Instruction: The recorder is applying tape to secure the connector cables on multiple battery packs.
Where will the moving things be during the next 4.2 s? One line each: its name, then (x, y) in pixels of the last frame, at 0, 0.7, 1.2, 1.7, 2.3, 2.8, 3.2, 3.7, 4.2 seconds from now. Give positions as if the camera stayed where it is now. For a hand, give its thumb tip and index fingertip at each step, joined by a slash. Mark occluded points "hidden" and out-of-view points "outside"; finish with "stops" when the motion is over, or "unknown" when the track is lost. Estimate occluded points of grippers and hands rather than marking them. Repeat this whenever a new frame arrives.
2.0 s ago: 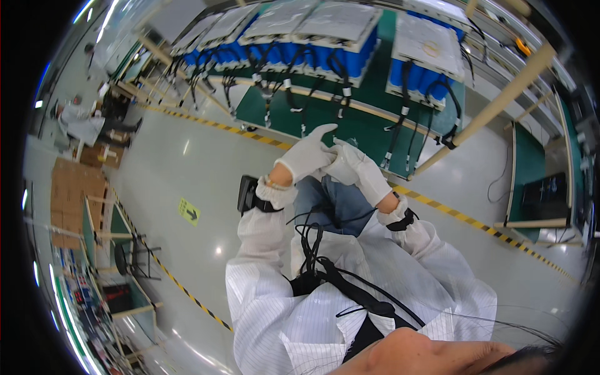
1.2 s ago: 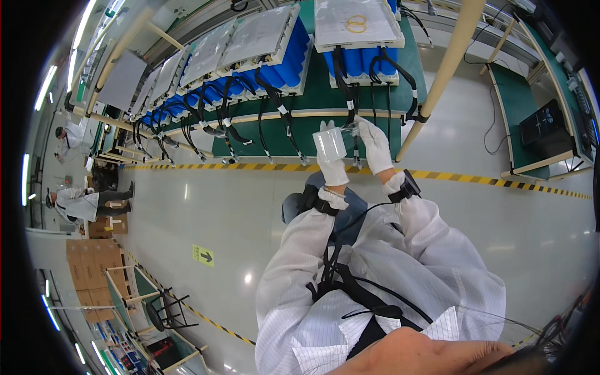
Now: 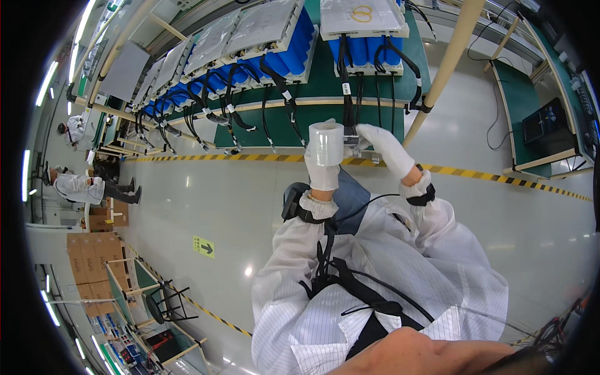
roll of clear tape: (326, 144) (354, 148) (372, 148) (392, 148) (390, 152) (383, 152) (350, 128) (371, 159) (379, 146)
black connector cable with white label: (346, 89) (355, 87) (342, 100) (369, 73) (368, 83) (362, 86) (370, 81) stops
black connector cable with white label: (418, 82) (418, 82) (411, 82) (384, 76) (381, 82) (376, 86) (385, 82) (382, 81) (387, 77)
left hand: (330, 139)/(324, 123) (354, 154)/(362, 161) (422, 97)/(402, 94) (388, 89)/(390, 95) (363, 109)/(348, 86) (368, 160)/(373, 140) (348, 120)/(336, 97) (370, 155)/(375, 157) (363, 144)/(360, 129)
right hand: (359, 135)/(352, 133) (348, 125)/(344, 121) (356, 133)/(348, 123) (384, 118)/(379, 122) (370, 123)/(373, 131) (359, 120)/(360, 129) (366, 116)/(357, 119) (376, 116)/(372, 117) (375, 115)/(368, 117)

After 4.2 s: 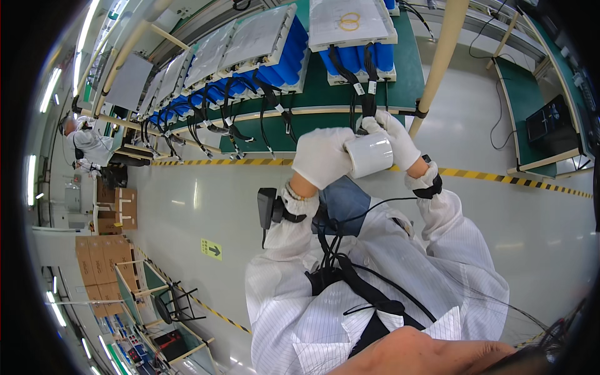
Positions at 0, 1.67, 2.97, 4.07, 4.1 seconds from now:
roll of clear tape: (369, 155) (374, 119) (361, 124) (335, 121) (337, 121)
left hand: (354, 153)/(350, 139) (349, 135)/(353, 123) (343, 134)/(361, 136) (335, 132)/(357, 130) (335, 131)/(359, 129)
right hand: (365, 124)/(359, 125) (359, 126)/(367, 98) (380, 106)/(341, 99) (375, 103)/(355, 95) (372, 100)/(343, 98)

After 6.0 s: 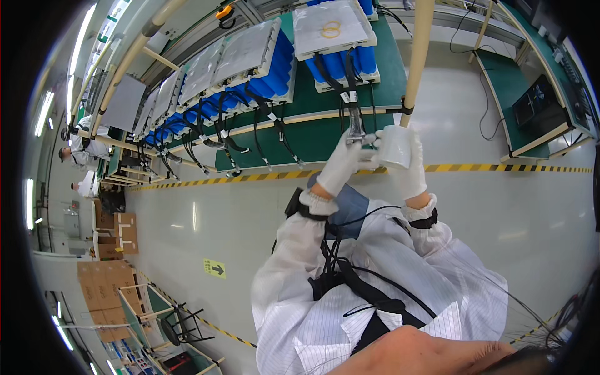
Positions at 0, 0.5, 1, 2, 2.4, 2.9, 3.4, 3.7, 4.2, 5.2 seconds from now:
roll of clear tape: (395, 146) (293, 170) (280, 176) (284, 147) (280, 152) (271, 144) (272, 149) (271, 139) (295, 158) (286, 157)
black connector cable with white label: (272, 117) (272, 117) (272, 117) (287, 110) (273, 114) (268, 105) (271, 109) (270, 104) (280, 111) (251, 119)
black connector cable with white label: (224, 133) (224, 133) (224, 133) (224, 133) (224, 133) (224, 133) (224, 133) (224, 133) (224, 133) (241, 118)
left hand: (364, 137)/(365, 141) (294, 171)/(281, 157) (281, 173)/(261, 159) (287, 143)/(283, 129) (272, 146)/(276, 133) (269, 141)/(265, 134) (263, 145)/(261, 137) (273, 142)/(276, 136) (298, 172)/(301, 170) (259, 129)/(256, 140)
right hand: (416, 131)/(389, 127) (312, 162)/(308, 157) (302, 168)/(301, 167) (303, 135)/(307, 131) (297, 131)/(294, 135) (286, 130)/(286, 132) (285, 138)/(289, 134) (280, 133)/(280, 129) (284, 133)/(281, 131) (262, 140)/(272, 141)

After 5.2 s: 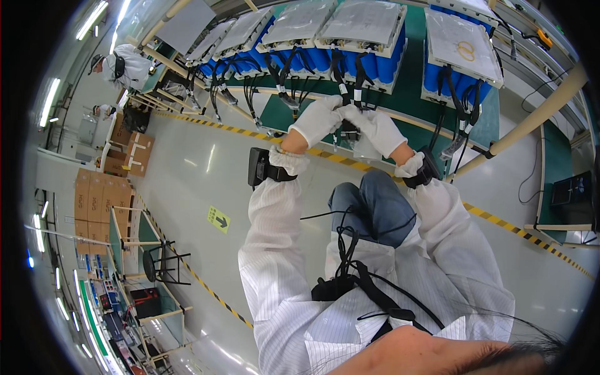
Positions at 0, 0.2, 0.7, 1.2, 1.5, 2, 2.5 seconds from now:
roll of clear tape: (366, 148) (366, 149) (352, 151) (319, 128) (336, 144) (341, 124) (335, 119)
left hand: (354, 109)/(343, 117) (339, 108)/(340, 103) (344, 159)/(350, 144) (313, 131)/(304, 121) (334, 139)/(330, 121) (339, 128)/(343, 127) (351, 136)/(362, 145)
right hand: (350, 120)/(354, 125) (338, 124)/(347, 132) (332, 118)/(330, 131) (339, 120)/(331, 120) (341, 116)/(333, 116) (356, 119)/(349, 128) (342, 114)/(332, 103)

